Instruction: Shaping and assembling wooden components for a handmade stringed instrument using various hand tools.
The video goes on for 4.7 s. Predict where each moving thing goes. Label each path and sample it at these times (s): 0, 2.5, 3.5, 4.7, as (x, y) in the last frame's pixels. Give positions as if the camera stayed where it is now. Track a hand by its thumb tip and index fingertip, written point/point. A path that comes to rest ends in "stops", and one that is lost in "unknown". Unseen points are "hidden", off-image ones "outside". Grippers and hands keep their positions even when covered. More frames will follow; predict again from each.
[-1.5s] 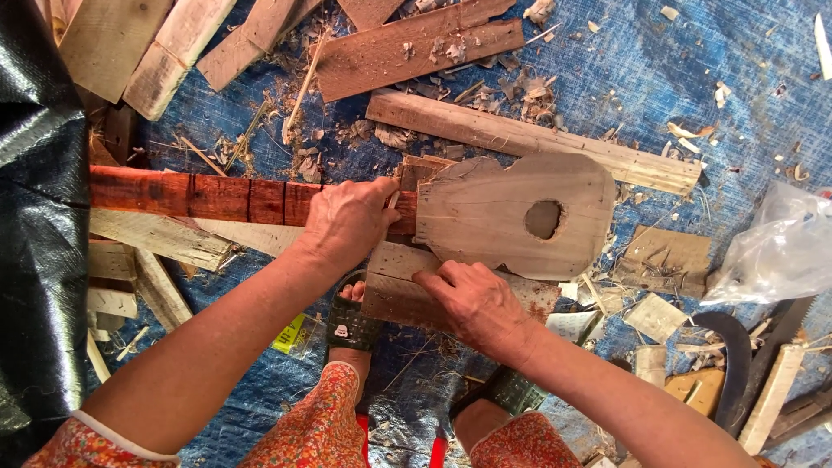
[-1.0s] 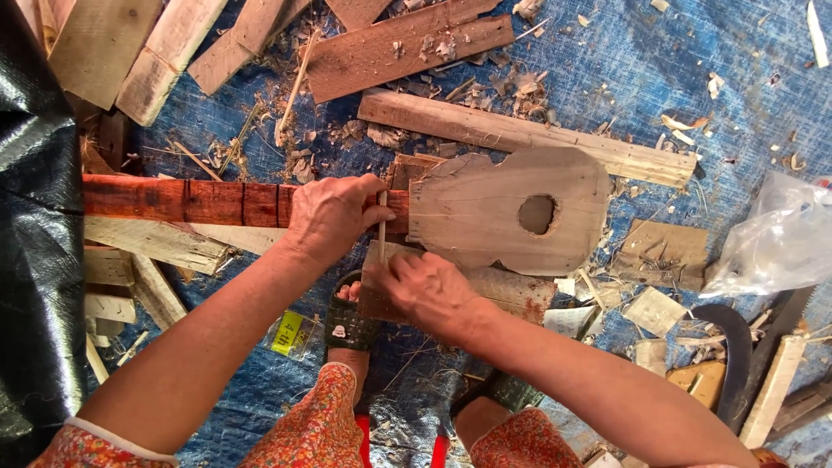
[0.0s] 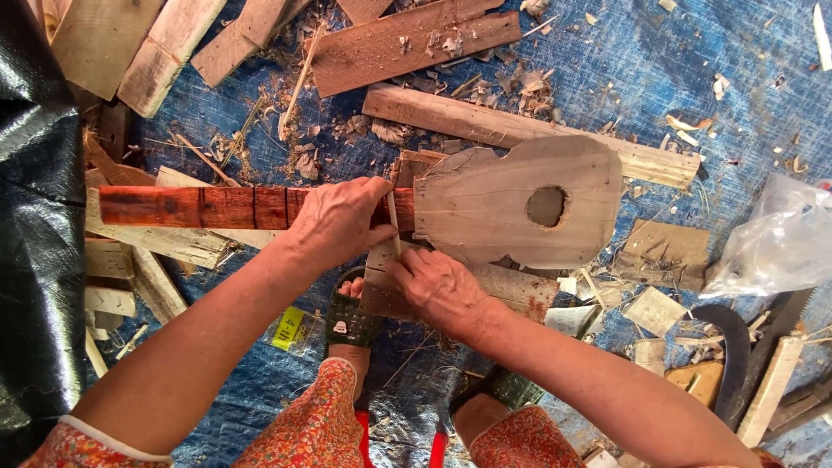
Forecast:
small wooden guitar with red neck: (432, 211) (395, 117) stops
thin bamboo stick: (394, 224) (367, 414) hidden outside
curved sickle knife: (736, 374) (692, 385) outside outside
left hand: (388, 227)/(383, 194) (406, 419)/(422, 396) outside outside
right hand: (396, 281)/(394, 268) (650, 432)/(673, 425) outside outside

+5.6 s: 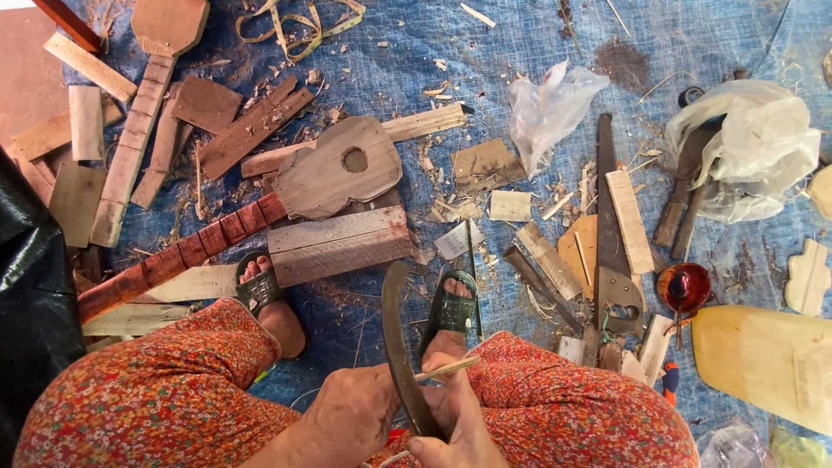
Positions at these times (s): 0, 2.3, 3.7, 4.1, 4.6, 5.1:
thin bamboo stick: (439, 372) hidden (416, 381) (422, 386) (419, 388) (428, 389)

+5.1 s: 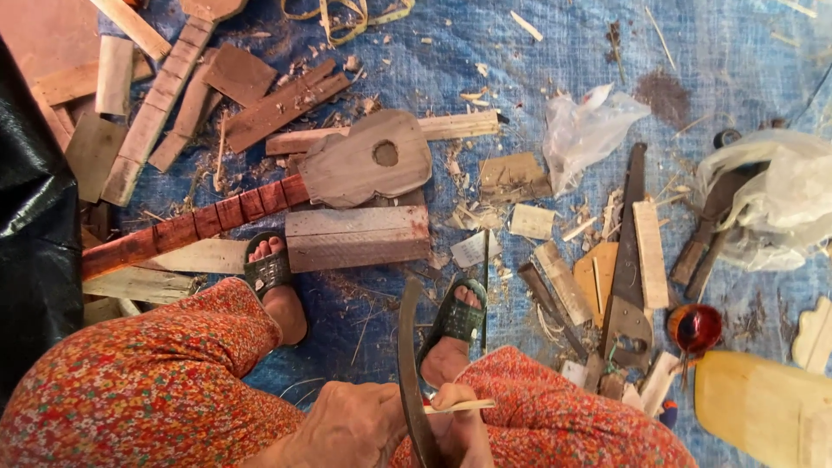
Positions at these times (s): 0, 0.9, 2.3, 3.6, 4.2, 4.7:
thin bamboo stick: (450, 407) hidden (436, 386) (441, 375) (441, 394) (450, 397)
curved sickle knife: (413, 403) (399, 392) (405, 392) (429, 389) (402, 398) (403, 400)
right hand: (436, 441)/(437, 406) (411, 455)/(426, 398) (404, 456)/(423, 367) (433, 444)/(438, 351) (407, 464)/(429, 377) (446, 414)/(433, 372)

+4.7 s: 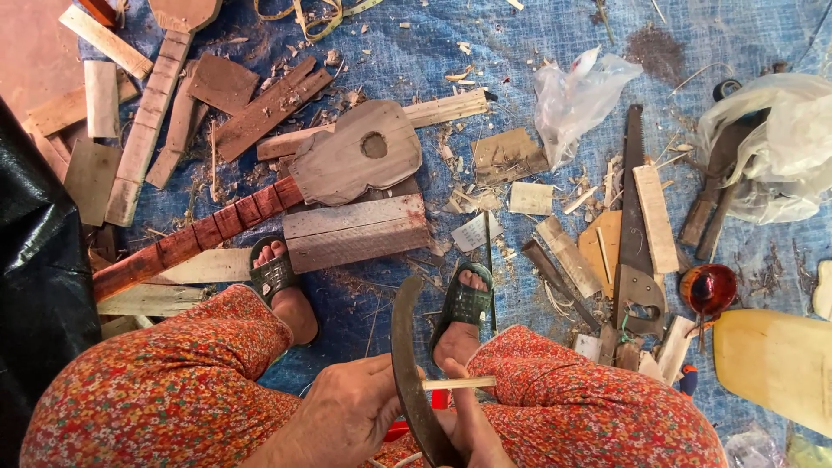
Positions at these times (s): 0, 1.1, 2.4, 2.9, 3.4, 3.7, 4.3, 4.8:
thin bamboo stick: (451, 383) (456, 396) hidden hidden (455, 407) stops
curved sickle knife: (411, 390) (412, 398) hidden hidden (399, 399) (395, 399) (388, 395) (397, 396)
right hand: (454, 401)/(440, 361) (429, 446)/(439, 389) unknown

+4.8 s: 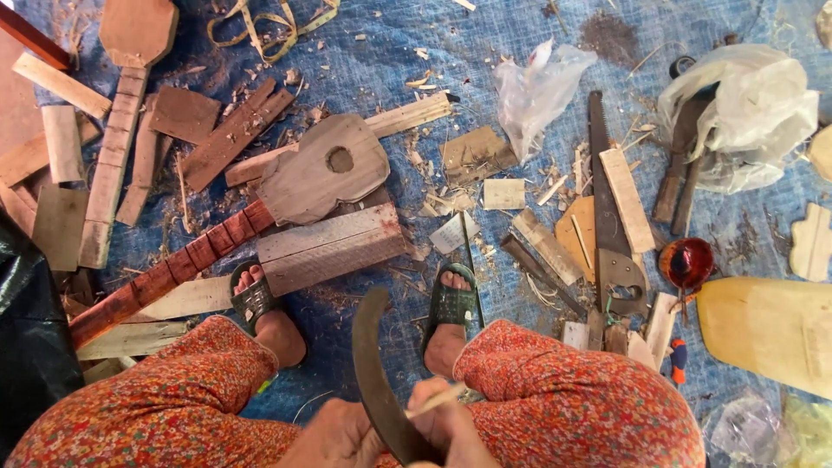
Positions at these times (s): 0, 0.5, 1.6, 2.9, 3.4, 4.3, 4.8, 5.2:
small wooden guitar with red neck: (270, 208) (270, 208) (304, 226) (190, 212) stops
thin bamboo stick: (433, 402) (370, 362) hidden hidden (367, 199) (372, 197) (374, 199) (367, 200)
curved sickle knife: (380, 400) (407, 402) (543, 284) (413, 194) (401, 220) (389, 222) stops
left hand: (397, 421)/(390, 448) (343, 376)/(358, 381) (309, 215)/(315, 216) (249, 189)/(253, 184) (358, 204)/(353, 203) (355, 204)/(349, 204) (356, 207)/(351, 206) (346, 213)/(341, 212)
right hand: (415, 453)/(409, 402) (453, 405)/(440, 381) (518, 339)/(515, 312) (421, 240)/(424, 213) (420, 258)/(415, 234) (411, 252)/(408, 230) stops

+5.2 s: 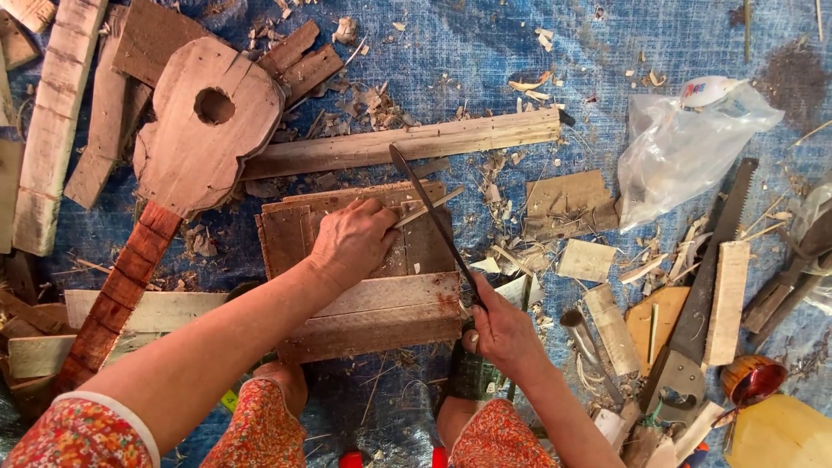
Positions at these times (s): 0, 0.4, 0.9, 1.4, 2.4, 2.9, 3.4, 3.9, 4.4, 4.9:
thin bamboo stick: (426, 208) (417, 191) stops
curved sickle knife: (454, 254) (467, 256) (440, 242) (444, 228) (455, 289) (475, 314) (448, 264) (450, 254) stops
claw hammer: hidden hidden hidden hidden outside (573, 440) (674, 370) (490, 244) (467, 235) (474, 240)
left hand: (396, 232)/(388, 225) (443, 176)/(446, 134) (431, 352)/(431, 357) (502, 348)/(505, 337) (487, 347)/(489, 340) (499, 343)/(505, 346) (500, 336)/(499, 338) (502, 330)/(494, 336) stops
right hand: (478, 309)/(474, 271) (485, 307)/(482, 269) (459, 304)/(464, 271) (468, 287)/(465, 247) (594, 457)/(628, 448) (530, 436)/(540, 421) (633, 392)/(643, 368) (497, 267)/(497, 240) (475, 253)/(458, 225) (488, 271)/(486, 244)

